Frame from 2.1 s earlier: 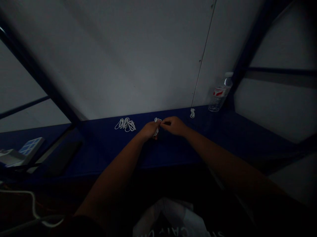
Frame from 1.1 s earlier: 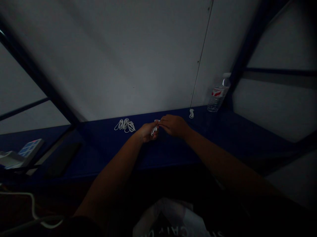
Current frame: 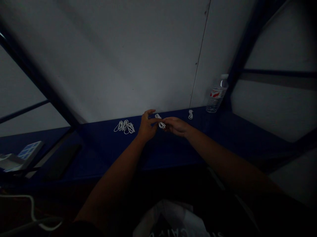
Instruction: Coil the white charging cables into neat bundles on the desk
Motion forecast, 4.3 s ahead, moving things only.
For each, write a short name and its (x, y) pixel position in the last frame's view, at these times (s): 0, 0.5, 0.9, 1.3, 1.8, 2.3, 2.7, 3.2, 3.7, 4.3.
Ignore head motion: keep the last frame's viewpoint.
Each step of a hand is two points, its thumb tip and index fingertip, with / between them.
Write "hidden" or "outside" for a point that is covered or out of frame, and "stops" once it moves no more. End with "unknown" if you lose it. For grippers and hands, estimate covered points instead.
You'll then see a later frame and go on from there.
white charging cable: (160, 122) (171, 112) (186, 115) stops
white charging cable: (130, 128) (130, 128) (126, 129) (151, 126) (164, 131) (162, 132) (157, 128) (153, 128) (154, 125) (158, 127)
left hand: (159, 123)/(162, 121) (156, 126)/(158, 121) (145, 124)/(144, 123) (154, 126)/(154, 123) (158, 133)/(161, 130) (161, 137)/(163, 132) (157, 128)/(155, 132) (154, 127)/(151, 120) (156, 123)/(153, 117) (161, 128)/(158, 118)
right hand: (162, 121)/(162, 123) (174, 112)/(175, 113) (188, 113)/(189, 113) (177, 115)/(176, 112) (167, 126)/(165, 127) (167, 132)/(163, 131) (165, 129)/(164, 129) (159, 132)/(158, 131) (165, 116)/(166, 117) (159, 125)/(159, 124)

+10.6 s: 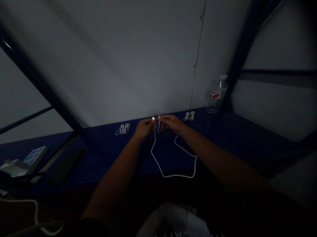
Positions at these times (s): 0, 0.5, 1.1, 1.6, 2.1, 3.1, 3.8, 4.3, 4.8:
white charging cable: (171, 168) (171, 170) (171, 171) (170, 169) (170, 173) (170, 163) (153, 158) (170, 133) (158, 132)
left hand: (156, 120)/(158, 121) (159, 123)/(157, 124) (159, 123)/(157, 123) (158, 123)/(158, 126) (157, 121)/(154, 122) (145, 114)/(146, 114) (131, 113)/(134, 114) (154, 119)/(158, 126) (141, 113)/(144, 118)
right hand: (159, 119)/(156, 119) (157, 121)/(156, 121) (157, 121)/(157, 121) (157, 123)/(158, 122) (159, 120)/(160, 120) (173, 106)/(169, 106) (150, 150)/(145, 146) (159, 120)/(157, 119) (154, 128)/(149, 120)

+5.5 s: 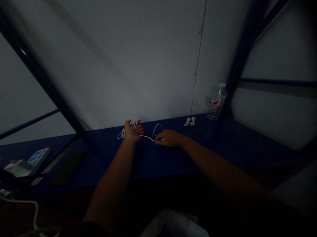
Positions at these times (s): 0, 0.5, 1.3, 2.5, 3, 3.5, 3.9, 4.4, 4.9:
white charging cable: (147, 135) (156, 133) (153, 126) (160, 132) (158, 126) (147, 123) (142, 133) (149, 135) (158, 129)
left hand: (132, 119)/(140, 121) (155, 127)/(156, 132) (145, 117)/(149, 123) (155, 135)/(153, 135) (142, 122)/(142, 128) (140, 115)/(141, 119) (145, 119)/(140, 122) (153, 131)/(151, 132) (156, 133)/(155, 134)
right hand: (156, 145)/(155, 144) (159, 128)/(158, 128) (165, 118)/(160, 121) (184, 108)/(177, 110) (168, 122)/(168, 124) (158, 142)/(154, 135) (157, 145)/(158, 139) (163, 133)/(163, 132) unknown

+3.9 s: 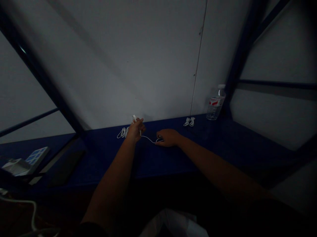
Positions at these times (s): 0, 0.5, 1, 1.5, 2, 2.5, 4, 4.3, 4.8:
white charging cable: (142, 132) (149, 135) (158, 128) (143, 127) (143, 129) (154, 133) (157, 139) (158, 138) (162, 133)
left hand: (145, 119)/(140, 122) (153, 131)/(151, 132) (156, 133)/(155, 134) (143, 118)/(141, 121) (147, 121)/(146, 122) (157, 131)/(158, 133) (161, 143)/(166, 132) (164, 142)/(164, 127) (168, 142)/(166, 139)
right hand: (156, 144)/(157, 138) (162, 133)/(162, 132) unknown

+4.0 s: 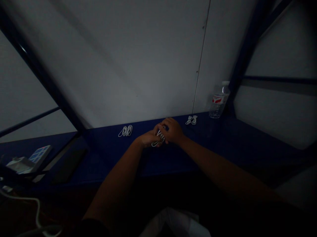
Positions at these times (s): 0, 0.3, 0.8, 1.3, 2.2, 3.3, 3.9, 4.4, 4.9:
white charging cable: (159, 138) (160, 137) (164, 131) (165, 130) (164, 123) (159, 137) (162, 135) stops
left hand: (163, 142)/(167, 130) (165, 141)/(166, 125) (170, 140)/(168, 138) (170, 139)/(170, 139) (168, 130)/(170, 128) (164, 131)/(165, 140) (168, 145)/(167, 142) (167, 137)/(165, 123) (167, 138)/(167, 139)
right hand: (159, 127)/(160, 128) (159, 127)/(159, 128) (164, 121)/(166, 125) (168, 119)/(162, 124) (168, 116)/(169, 125) (161, 131)/(159, 130) (159, 133)/(160, 134) (160, 127)/(159, 131) (158, 128)/(162, 133)

